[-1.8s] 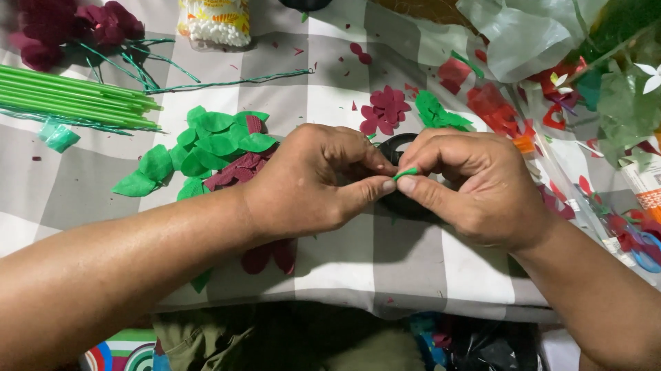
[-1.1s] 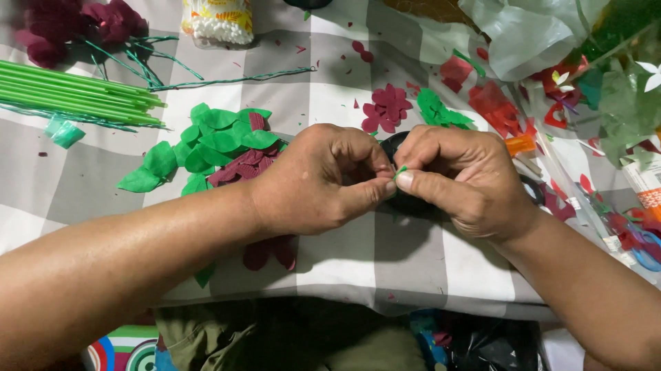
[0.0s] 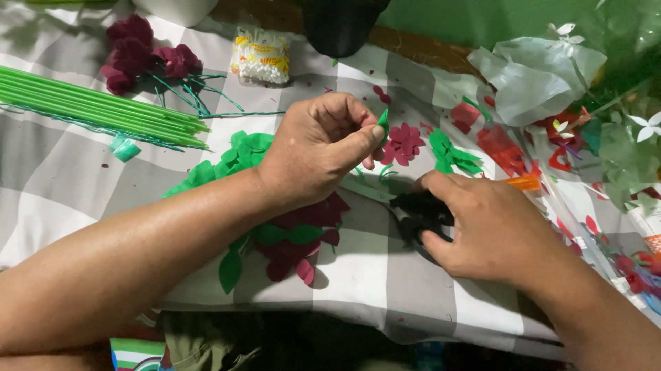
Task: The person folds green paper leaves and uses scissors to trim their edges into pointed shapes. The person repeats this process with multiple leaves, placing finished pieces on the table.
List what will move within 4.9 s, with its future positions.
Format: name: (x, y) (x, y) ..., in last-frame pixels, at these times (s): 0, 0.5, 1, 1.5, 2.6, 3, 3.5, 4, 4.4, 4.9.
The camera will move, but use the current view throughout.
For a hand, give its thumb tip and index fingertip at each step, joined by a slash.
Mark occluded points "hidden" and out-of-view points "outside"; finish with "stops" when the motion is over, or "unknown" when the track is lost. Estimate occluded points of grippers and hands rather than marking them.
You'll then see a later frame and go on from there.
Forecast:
folded green paper leaf: (383, 124) (361, 96) (367, 103) (383, 125) (386, 130) stops
black-handled scissors: (403, 203) (423, 186) (436, 175) (417, 171) (417, 174) (417, 176) (415, 175) (414, 175) (424, 172) (423, 174)
left hand: (381, 129)/(372, 139) (358, 98)/(353, 109) (366, 108)/(354, 117) (381, 132)/(365, 139) (382, 141)/(368, 145) (383, 139)/(367, 145) (381, 141)/(367, 145) (381, 137)/(364, 141) (372, 138)/(362, 137) (375, 141)/(363, 145)
right hand: (430, 236)/(428, 195) (451, 213)/(452, 195) (435, 237)/(444, 155) (435, 238)/(427, 165) (437, 236)/(428, 170) (434, 232)/(427, 173) (429, 232)/(428, 175) (427, 229)/(426, 177) (448, 234)/(431, 171) (446, 236)/(434, 171)

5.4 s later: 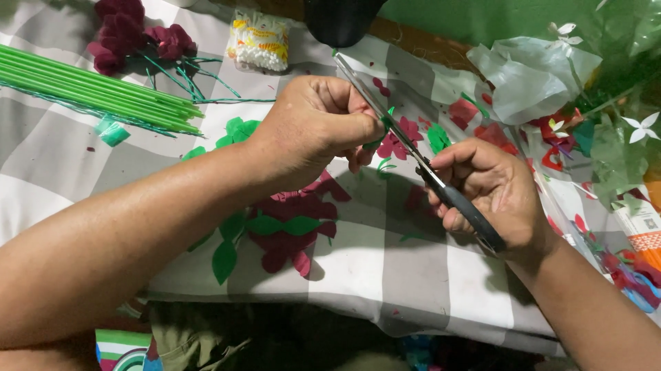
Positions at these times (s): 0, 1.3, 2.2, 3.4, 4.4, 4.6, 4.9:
black-handled scissors: (424, 167) (423, 170) (425, 166) (422, 164) (410, 158) stops
left hand: (375, 128)/(363, 136) (375, 125)/(350, 135) (376, 125)/(359, 131) (382, 116)/(369, 123) (374, 139)/(377, 132) (383, 136)/(379, 132) (380, 139)/(377, 139)
right hand: (443, 223)/(434, 167) (430, 226)/(432, 166) (445, 222)/(434, 169) (438, 226)/(428, 160) (401, 227)/(438, 155) (399, 223)/(441, 154) (396, 220)/(442, 157)

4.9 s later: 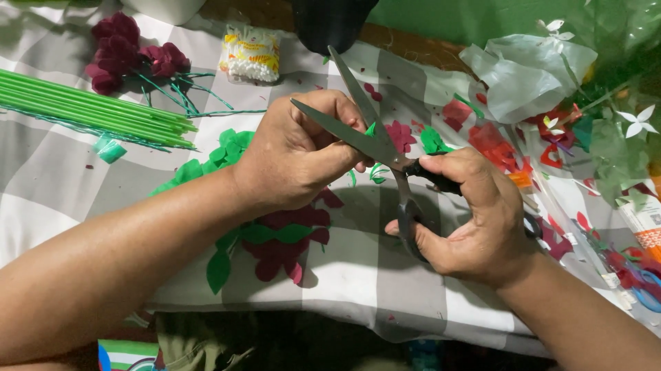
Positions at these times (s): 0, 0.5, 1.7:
folded green paper leaf: (370, 130) (367, 127) (382, 158)
black-handled scissors: (398, 164) (396, 163) (411, 134)
left hand: (362, 147)/(359, 148) (355, 145)/(357, 142) (381, 160)/(369, 164)
right hand: (385, 226)/(427, 163) (385, 225)/(426, 164) (417, 190)/(401, 164)

